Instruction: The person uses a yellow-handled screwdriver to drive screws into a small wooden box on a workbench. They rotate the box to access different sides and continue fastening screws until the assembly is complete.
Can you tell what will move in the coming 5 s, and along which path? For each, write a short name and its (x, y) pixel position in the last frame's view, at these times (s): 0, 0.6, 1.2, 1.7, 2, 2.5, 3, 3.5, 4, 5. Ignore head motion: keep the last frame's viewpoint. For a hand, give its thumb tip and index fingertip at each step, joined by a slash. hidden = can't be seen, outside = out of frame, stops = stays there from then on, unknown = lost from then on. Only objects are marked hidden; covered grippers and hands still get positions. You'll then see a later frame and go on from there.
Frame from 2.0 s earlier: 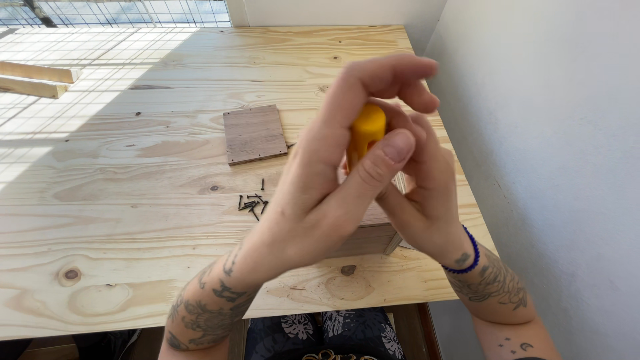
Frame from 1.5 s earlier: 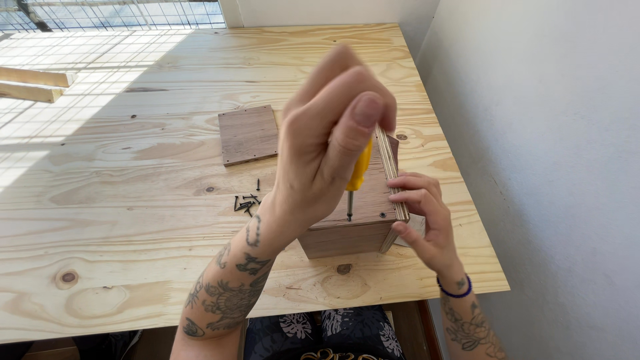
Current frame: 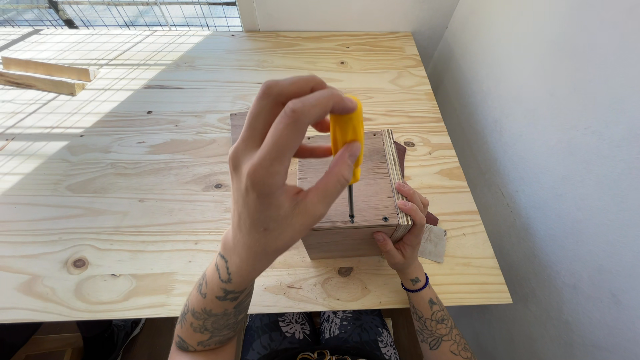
yellow-handled screwdriver: (348, 155) (338, 160) (347, 177) (331, 162) (352, 175) (317, 167) (344, 179) (307, 164) (330, 157) (337, 158)
left hand: (354, 136)/(349, 112) (352, 162)/(339, 128) (366, 199)/(365, 196) (322, 109)/(351, 123) (355, 139)/(376, 128) (290, 126)/(319, 130) (335, 142)/(370, 140) (286, 124)/(305, 136) (316, 101)/(348, 113) (341, 109)/(355, 136)

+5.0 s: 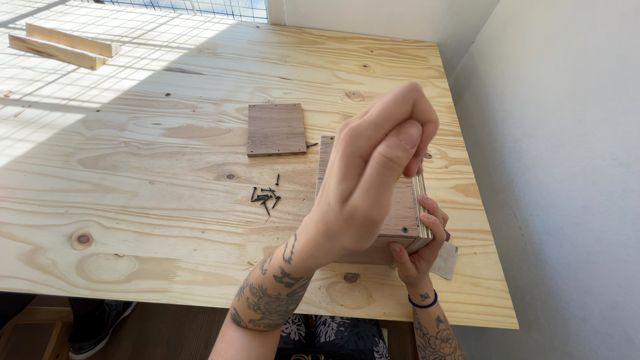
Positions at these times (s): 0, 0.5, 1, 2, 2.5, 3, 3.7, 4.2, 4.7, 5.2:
yellow-handled screwdriver: (394, 166) (399, 168) (344, 208) (380, 161) (389, 185) (375, 166) (404, 177) (412, 174) (396, 206) (382, 178)
left hand: (409, 115)/(418, 145) (422, 83)/(422, 129) (366, 179)/(347, 217) (387, 82)/(365, 132) (410, 82)/(378, 130) (374, 80)/(379, 120) (408, 105)/(413, 145) (442, 128)/(430, 176) (425, 140)/(394, 172) (389, 92)/(385, 142)

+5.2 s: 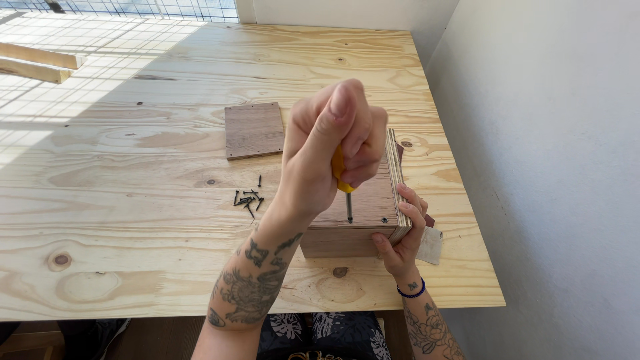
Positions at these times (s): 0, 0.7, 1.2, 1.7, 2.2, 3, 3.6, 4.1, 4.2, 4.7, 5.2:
yellow-handled screwdriver: (342, 176) (342, 195) (356, 154) (340, 174) (347, 164) (349, 158) (334, 155) (356, 185) (347, 197) (345, 179) (344, 160)
left hand: (336, 89)/(344, 139) (320, 110)/(336, 163) (364, 85)/(380, 132) (345, 78)/(335, 122) (353, 96)/(365, 127) (367, 94)/(382, 127) (335, 74)/(348, 120) (404, 109)/(367, 146) (393, 135)/(359, 157) (357, 100)/(356, 151) (360, 106)/(382, 146)

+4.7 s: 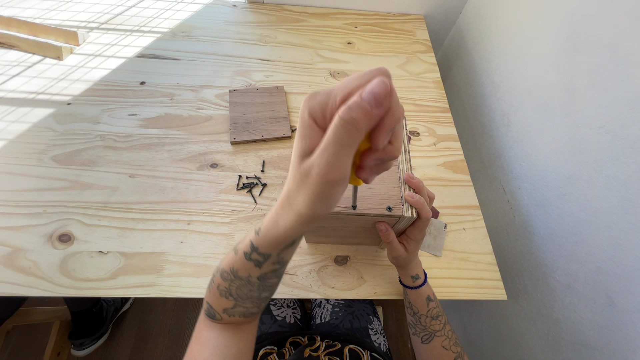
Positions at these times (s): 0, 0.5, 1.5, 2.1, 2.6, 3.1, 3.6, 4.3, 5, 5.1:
yellow-handled screwdriver: (358, 166) (357, 145) (341, 167) (356, 175) (354, 150) (366, 147) (364, 145) (358, 168) (368, 163) (375, 160)
left hand: (376, 80)/(370, 136) (378, 85)/(398, 131) (338, 109)/(358, 118) (358, 156)/(351, 172) (376, 92)/(373, 122) (405, 84)/(385, 120) (399, 116)/(377, 136) (350, 88)/(322, 124) (368, 95)/(361, 128) (380, 87)/(362, 125)

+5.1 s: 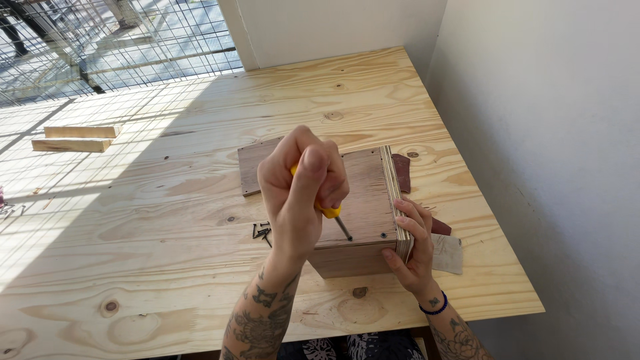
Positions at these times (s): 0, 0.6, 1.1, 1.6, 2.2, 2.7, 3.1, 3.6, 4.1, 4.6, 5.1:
yellow-handled screwdriver: (325, 207) (314, 199) (317, 203) (321, 207) (320, 207) (306, 195) (308, 188) (307, 218) (302, 189) (308, 193) (314, 207)
left hand: (307, 154)/(316, 178) (281, 152)/(311, 177) (364, 171)/(351, 228) (289, 148)/(308, 180) (280, 122)/(276, 177) (255, 138)/(284, 142) (282, 131)/(293, 179) (251, 161)/(264, 202) (266, 113)/(260, 159) (274, 143)/(300, 163) (276, 141)/(278, 180)

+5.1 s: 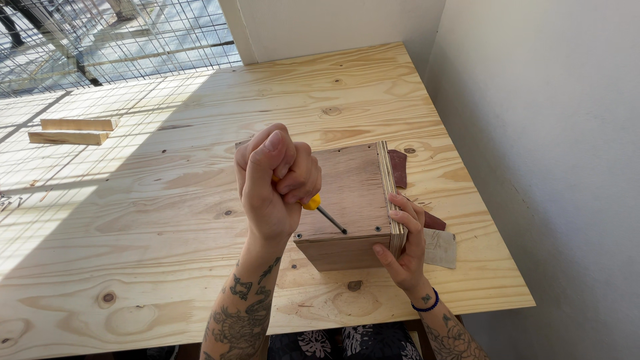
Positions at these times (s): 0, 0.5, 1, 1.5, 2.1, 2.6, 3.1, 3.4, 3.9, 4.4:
yellow-handled screwdriver: (309, 200) (313, 202) (315, 206) (313, 197) (311, 186) (324, 191) (308, 178) (301, 186) (319, 196) (325, 177)
left hand: (272, 134)/(273, 173) (303, 159)/(299, 194) (281, 145)/(292, 186) (329, 189)/(306, 217) (279, 116)/(308, 132) (302, 128)/(340, 145) (280, 223)/(269, 196) (344, 250)/(315, 206) (345, 245)/(322, 222) (347, 243)/(325, 221)
right hand: (376, 245)/(390, 215) (376, 246)/(390, 215) (376, 247)/(391, 216) (377, 246)/(391, 213) (380, 246)/(392, 214) (315, 176)/(272, 160) (269, 139)/(302, 166) (271, 176)/(303, 197) (291, 181)/(310, 208) (304, 157)/(340, 168)

